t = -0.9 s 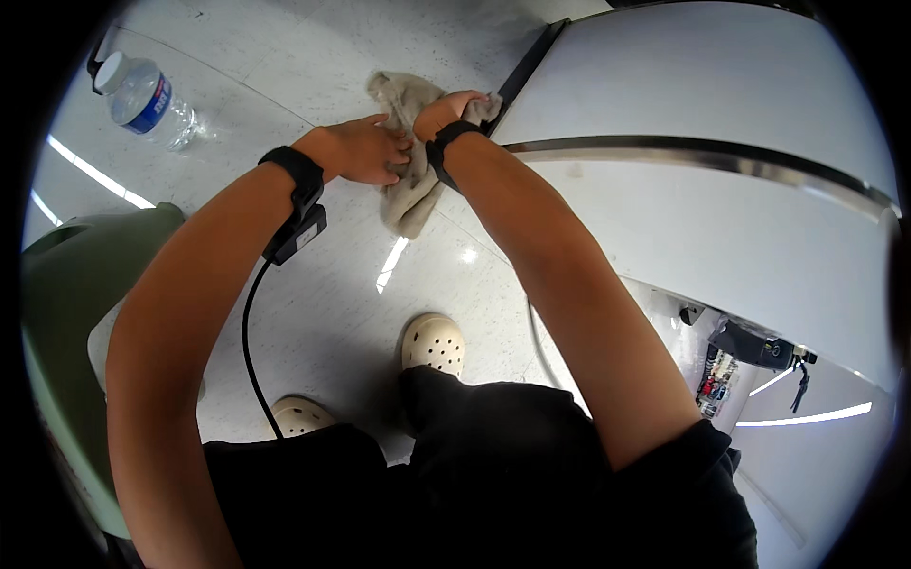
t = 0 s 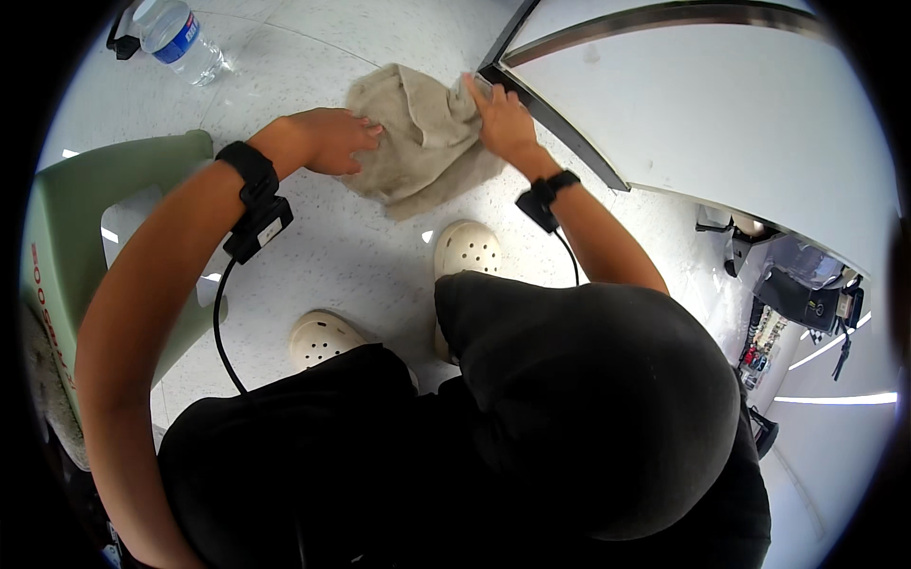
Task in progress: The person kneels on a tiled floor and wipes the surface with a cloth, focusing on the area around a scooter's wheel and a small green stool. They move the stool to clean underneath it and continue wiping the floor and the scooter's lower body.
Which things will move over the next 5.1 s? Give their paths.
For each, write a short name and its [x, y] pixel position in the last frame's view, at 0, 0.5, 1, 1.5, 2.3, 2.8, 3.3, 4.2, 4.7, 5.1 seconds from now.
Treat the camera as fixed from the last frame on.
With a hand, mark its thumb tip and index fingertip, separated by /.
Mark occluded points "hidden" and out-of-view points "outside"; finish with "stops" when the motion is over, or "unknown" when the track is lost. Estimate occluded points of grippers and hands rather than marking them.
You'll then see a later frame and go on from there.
beige cleaning cloth: [420, 139] [418, 151] [453, 161] [445, 162] [560, 251] [549, 297] [546, 310] [557, 310] [553, 310] [546, 304]
left hand: [351, 172]/[366, 147] [356, 176]/[369, 158] [379, 184]/[385, 169] [392, 175]/[380, 167] [331, 168]/[338, 157] unknown
right hand: [489, 124]/[466, 82] [483, 126]/[478, 82] [520, 183]/[543, 147] [509, 185]/[531, 142] [576, 310]/[576, 306] [589, 326]/[596, 338] [583, 328]/[591, 339] [581, 325]/[594, 336] [583, 327]/[594, 333] [581, 322]/[592, 323]

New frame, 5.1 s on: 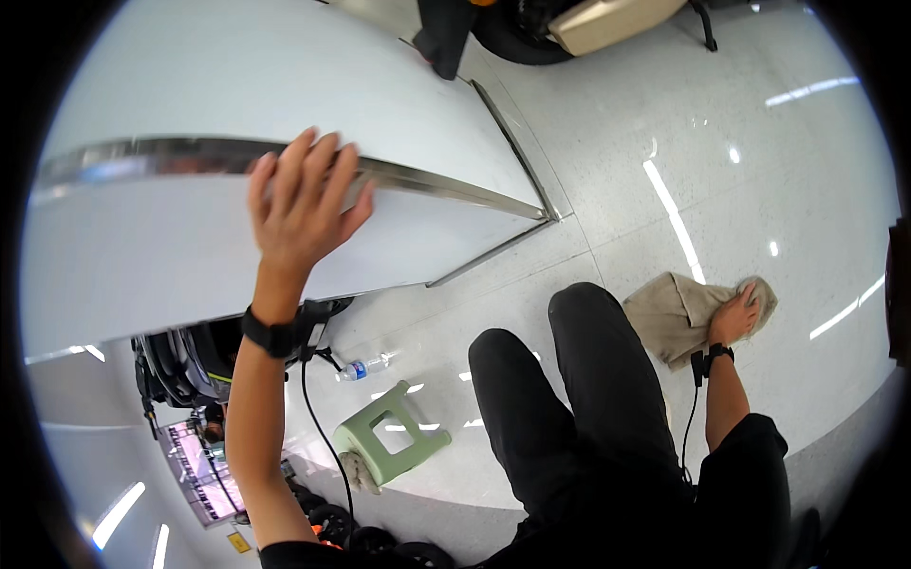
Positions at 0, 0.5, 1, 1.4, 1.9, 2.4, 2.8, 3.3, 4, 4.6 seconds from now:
beige cleaning cloth: [683, 316] [707, 323] [786, 405] [614, 332] [684, 345] [693, 365] [451, 334] [396, 338] [384, 294] [411, 285]
left hand: [356, 176]/[346, 148] [414, 164]/[404, 151] [533, 219]/[529, 196] [618, 365]/[619, 305] [364, 470]/[368, 481] [397, 426]/[401, 441] [478, 339]/[464, 312] [383, 363]/[392, 350] [382, 301]/[382, 298] [408, 292]/[409, 290]
right hand: [739, 295]/[752, 283] [722, 309]/[721, 311] [822, 377]/[816, 375] [698, 353]/[691, 309] [798, 322]/[783, 264] [819, 415]/[826, 286] [369, 338]/[380, 326] [390, 320]/[383, 301] [412, 298]/[396, 282] [441, 298]/[421, 280]

